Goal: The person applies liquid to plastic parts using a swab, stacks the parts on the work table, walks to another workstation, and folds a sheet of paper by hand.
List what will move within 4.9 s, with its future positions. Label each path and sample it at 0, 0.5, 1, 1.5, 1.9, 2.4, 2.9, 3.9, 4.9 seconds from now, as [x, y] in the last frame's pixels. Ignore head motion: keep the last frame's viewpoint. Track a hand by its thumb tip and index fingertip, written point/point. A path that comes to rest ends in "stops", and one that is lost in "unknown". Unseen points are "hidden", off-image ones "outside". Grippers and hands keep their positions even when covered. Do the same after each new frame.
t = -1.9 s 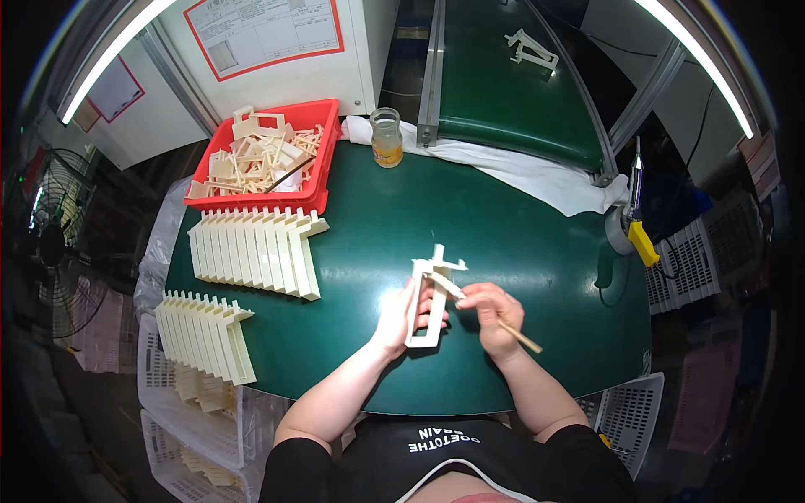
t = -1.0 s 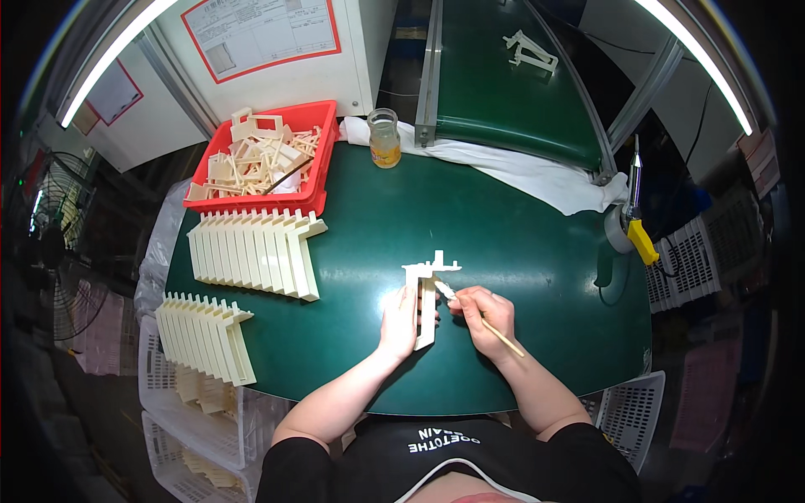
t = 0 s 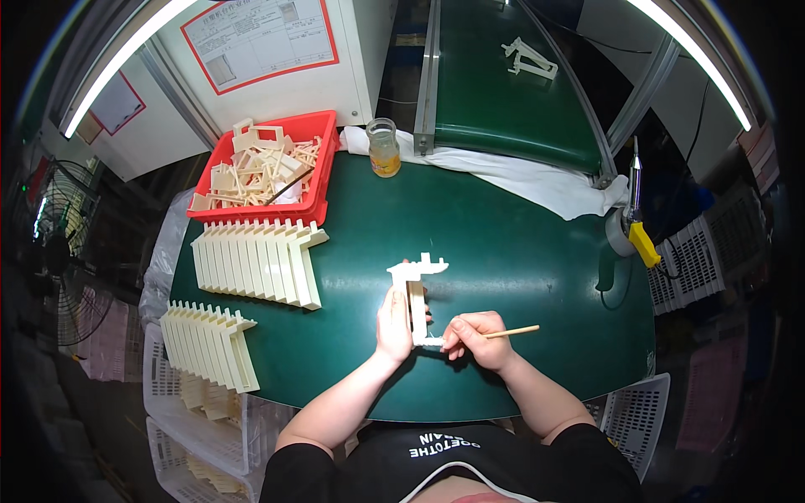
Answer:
cream plastic frame part: [416, 299] [424, 301] [429, 315] [417, 299] [196, 293] [169, 329] [172, 329] [164, 339] [164, 339]
wooden swab with white tip: [479, 336] [486, 316] [478, 319] [507, 306] [494, 297] [484, 298] [481, 298] [472, 306] [473, 275]
thin dark brown stick: [289, 186] [289, 186] [289, 186] [289, 186] [289, 186] [289, 186] [289, 186] hidden [304, 320]
white paper-like sheet: [288, 194] [288, 194] [288, 194] [288, 194] [288, 194] [288, 194] [288, 194] hidden [343, 371]
left hand: [395, 288]/[409, 274] [438, 308]/[412, 278] [435, 309]/[428, 290] [428, 313]/[443, 293] [187, 283]/[196, 266] [165, 326]/[173, 329] [168, 324]/[170, 326] [300, 197]/[289, 190] [329, 363]/[327, 352]
right hand: [452, 320]/[447, 342] [486, 312]/[472, 316] [468, 313]/[469, 312] [507, 290]/[497, 304] [493, 274]/[485, 297] [478, 276]/[475, 301] [478, 276]/[474, 300] [463, 287]/[457, 308] [468, 267]/[460, 271]

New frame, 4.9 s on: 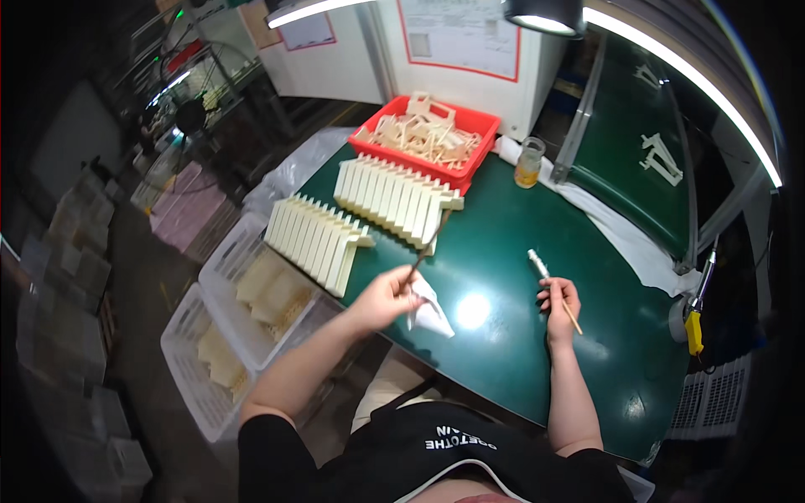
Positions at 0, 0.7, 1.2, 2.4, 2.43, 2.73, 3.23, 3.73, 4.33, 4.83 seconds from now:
wooden swab with white tip: [556, 292] [556, 300] [315, 317] hidden hidden hidden hidden [31, 285] [48, 240] [63, 213]
thin dark brown stick: [424, 253] [415, 294] [228, 368] outside outside [186, 496] [138, 435] [112, 363] hidden hidden
white paper-like sheet: [428, 309] [409, 336] [241, 391] outside outside [193, 500] [143, 442] [114, 376] hidden hidden
left hand: [423, 295]/[425, 287] [391, 331]/[400, 325] [236, 390]/[238, 390] outside outside [184, 496]/[191, 499] [137, 439]/[142, 444] [112, 373]/[114, 374] [111, 315]/[113, 316] [114, 272]/[115, 274]
right hand: [555, 282]/[547, 284] [548, 304]/[545, 296] [314, 309]/[304, 307] [208, 437]/[216, 435] [203, 439]/[212, 437] [151, 432]/[162, 432] [35, 343]/[33, 344] [28, 294]/[27, 292] [43, 246]/[43, 246] [64, 216]/[64, 216]

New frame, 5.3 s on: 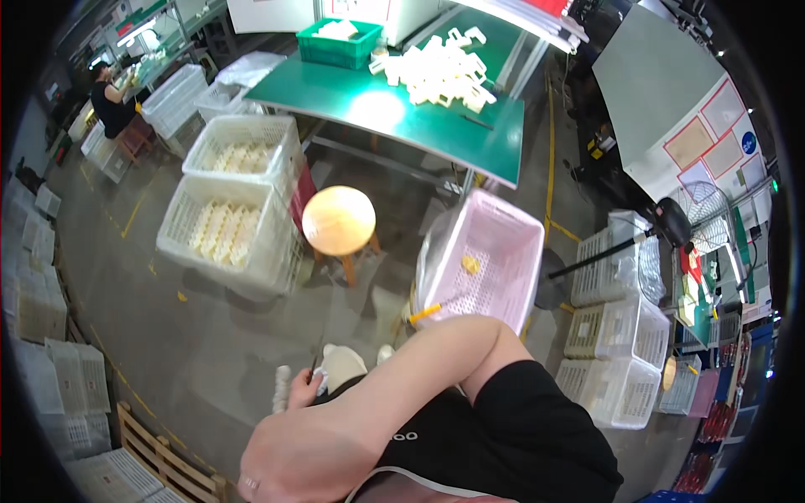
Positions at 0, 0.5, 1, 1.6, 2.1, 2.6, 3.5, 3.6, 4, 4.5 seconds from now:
wooden swab with white tip: [279, 405] [345, 221] [435, 171] [462, 140] [385, 90] [378, 84] stops
thin dark brown stick: [312, 367] [293, 252] [365, 205] [392, 139] [367, 94] [357, 84] stops
white paper-like sheet: [320, 380] [288, 272] [352, 221] [385, 152] [368, 104] [361, 84] stops
left hand: [318, 372]/[319, 372] [295, 273]/[293, 274] [355, 223]/[350, 227] [386, 153]/[382, 157] [363, 107]/[361, 108] [357, 101]/[351, 93] [352, 63]/[355, 63] [362, 66]/[360, 65] [364, 62]/[358, 61] [362, 60]/[356, 60]
right hand: outside [342, 223]/[341, 221] [428, 173]/[429, 170] [459, 144]/[459, 141] [383, 97]/[381, 94] [364, 61]/[361, 48] [361, 36]/[364, 34] stops

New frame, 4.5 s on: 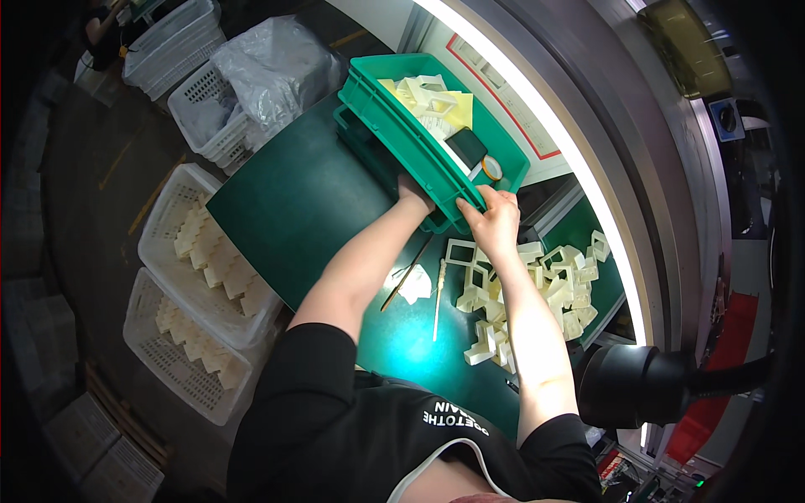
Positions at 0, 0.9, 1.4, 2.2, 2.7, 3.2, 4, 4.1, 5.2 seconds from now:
wooden swab with white tip: [439, 299] [439, 299] [439, 299] [436, 300] [457, 338] stops
thin dark brown stick: [406, 273] [406, 273] [406, 273] [406, 273] [406, 273] [406, 273] [420, 354] [446, 378] [476, 396]
white paper-like sheet: [410, 283] [410, 283] [410, 283] [410, 283] [410, 283] [418, 279] [396, 326] [400, 341] [417, 382]
small wad of white string: hidden [386, 293] [410, 322] [392, 335] [409, 344] [500, 379] [508, 379] stops
left hand: [445, 185]/[436, 167] [380, 288]/[376, 286] [408, 320]/[407, 318] [395, 337]/[390, 334] [403, 342]/[404, 337] [411, 283]/[411, 275] [392, 317]/[396, 317] [395, 332]/[398, 332] [413, 364]/[426, 354]
right hand: [462, 203]/[471, 197] [424, 213]/[428, 203] [406, 332]/[412, 311] [428, 327]/[435, 321] [404, 352]/[418, 346] [469, 389]/[487, 384] [420, 361]/[422, 354] [446, 387]/[448, 382] [442, 382]/[447, 377]

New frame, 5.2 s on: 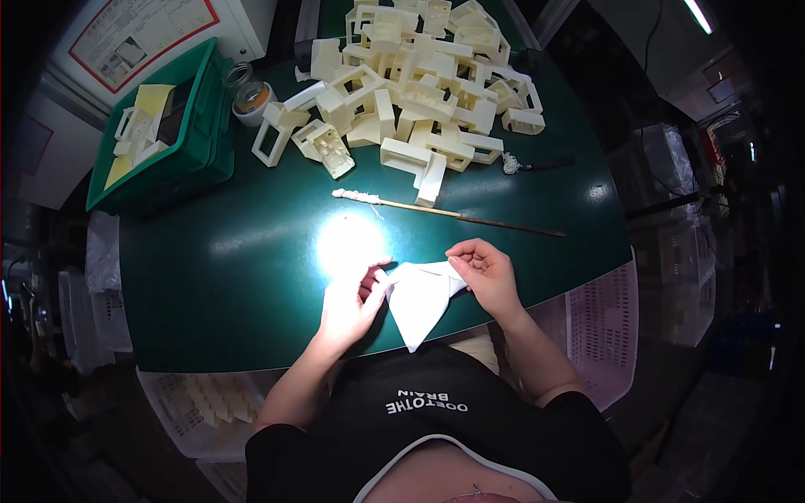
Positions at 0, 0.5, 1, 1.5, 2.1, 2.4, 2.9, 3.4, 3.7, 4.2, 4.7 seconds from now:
white paper-like sheet: [420, 299] [390, 272] [394, 266] [395, 260] [395, 275] [397, 276] [397, 270] [394, 269] [392, 269] [399, 277] [416, 280]
left hand: [388, 287]/[387, 261] [349, 250]/[346, 229] [376, 313]/[368, 306] [365, 299]/[358, 296] [375, 324]/[366, 312] [378, 337]/[368, 320] [401, 313]/[395, 309] [396, 309]/[391, 307] [382, 331]/[375, 318] [372, 327]/[368, 326] [372, 333]/[368, 329]
right hand: [450, 264]/[449, 251] [439, 308]/[441, 296] [449, 260]/[449, 254] [385, 301]/[385, 279] [435, 290]/[443, 276] [427, 329]/[431, 314] [413, 322]/[420, 307] [456, 298]/[450, 292] [461, 303]/[461, 295] [455, 304]/[456, 301] [418, 341]/[424, 315]

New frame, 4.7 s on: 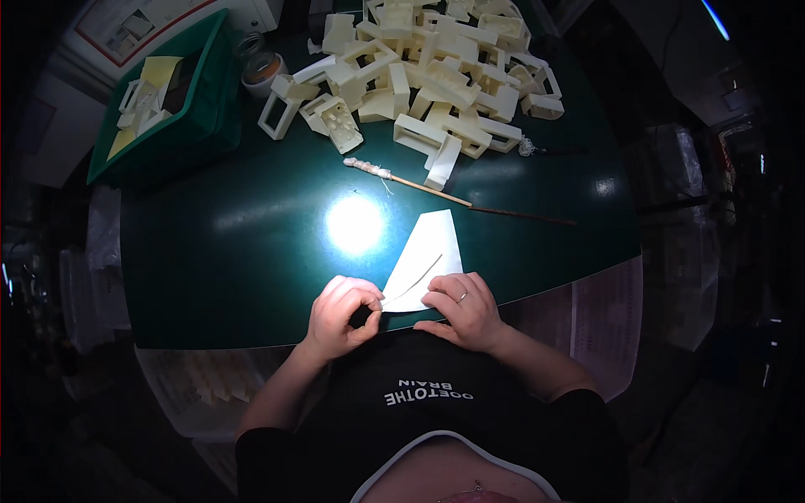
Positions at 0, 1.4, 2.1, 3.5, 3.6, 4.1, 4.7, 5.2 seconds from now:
white paper-like sheet: [425, 263] [543, 295] [628, 208] [591, 217] [591, 216] [591, 216] [606, 243] [558, 290]
left hand: [377, 316]/[373, 311] [506, 262]/[503, 256] [592, 202]/[597, 199] [583, 188]/[580, 182] [582, 190]/[583, 179] [585, 188]/[584, 178] [598, 239]/[618, 231] [560, 291]/[581, 269]
right hand: [423, 326]/[431, 299] [579, 291]/[578, 282] [626, 256]/[630, 253] [611, 237]/[612, 238] [611, 235]/[613, 237] [610, 233]/[614, 232] [591, 267]/[612, 222] [554, 300]/[550, 283]

